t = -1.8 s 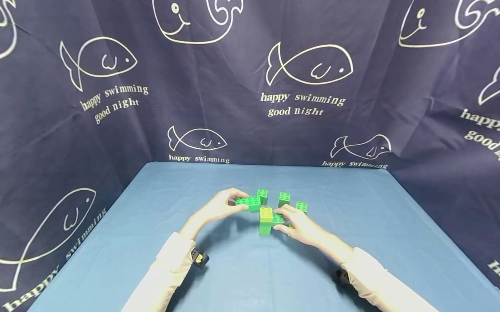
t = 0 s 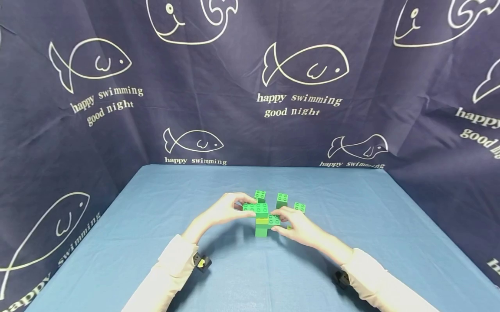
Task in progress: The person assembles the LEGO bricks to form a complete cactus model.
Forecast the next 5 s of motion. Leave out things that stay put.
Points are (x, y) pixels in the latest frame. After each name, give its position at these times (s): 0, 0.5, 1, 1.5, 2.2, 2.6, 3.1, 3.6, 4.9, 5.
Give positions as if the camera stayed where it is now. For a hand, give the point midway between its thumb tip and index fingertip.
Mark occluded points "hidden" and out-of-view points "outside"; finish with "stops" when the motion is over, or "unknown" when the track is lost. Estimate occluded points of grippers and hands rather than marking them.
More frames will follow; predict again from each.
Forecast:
right hand: (277, 223) (277, 223) (277, 223) (277, 223) (277, 222) (278, 221) (287, 226) (294, 231) (298, 235) (298, 234)

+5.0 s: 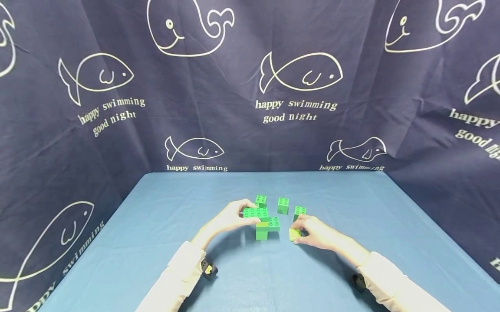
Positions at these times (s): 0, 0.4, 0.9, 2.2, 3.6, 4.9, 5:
flat yellow-green brick: (295, 234) (294, 232) (295, 222) (282, 218) stops
right hand: (298, 237) (298, 234) (298, 224) (285, 220) stops

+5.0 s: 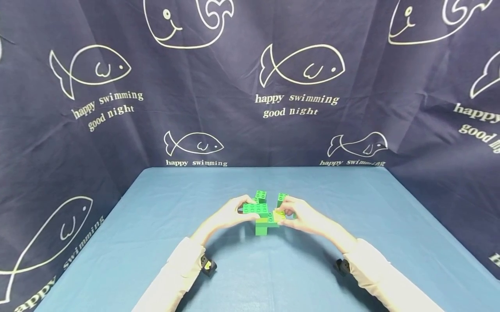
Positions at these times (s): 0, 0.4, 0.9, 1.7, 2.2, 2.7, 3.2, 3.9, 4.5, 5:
right hand: (283, 219) (282, 219) (282, 218) (293, 210) (295, 207) (298, 207) (299, 207) (300, 209) (302, 211) (303, 213)

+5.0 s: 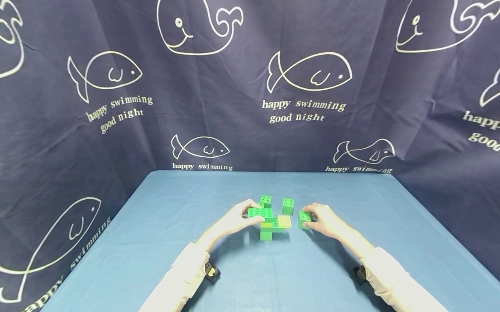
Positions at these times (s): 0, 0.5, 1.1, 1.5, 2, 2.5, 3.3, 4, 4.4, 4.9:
square green brick: (305, 218) (304, 218) (305, 211) (304, 208) (298, 211) (295, 213) stops
right hand: (308, 218) (308, 218) (308, 211) (307, 208) (300, 211) (298, 212) stops

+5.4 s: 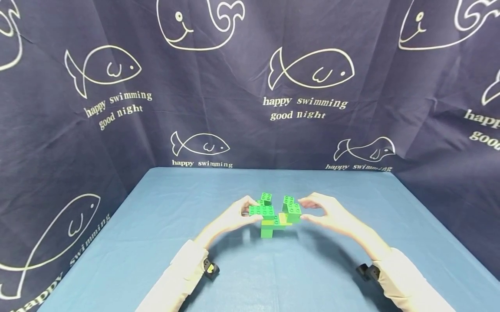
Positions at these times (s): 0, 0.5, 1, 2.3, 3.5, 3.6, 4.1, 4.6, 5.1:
right hand: (305, 211) (307, 209) (304, 204) (296, 203) stops

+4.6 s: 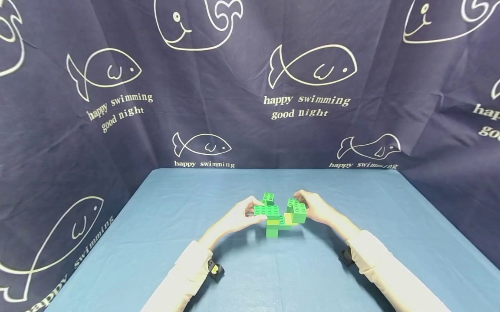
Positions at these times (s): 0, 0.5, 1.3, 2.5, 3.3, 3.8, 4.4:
square green brick: (292, 204) (293, 203) (297, 200) (301, 193) (295, 190) (290, 191) (282, 196)
right hand: (301, 205) (300, 205) (304, 202) (306, 193) (301, 190) (295, 190) (287, 196)

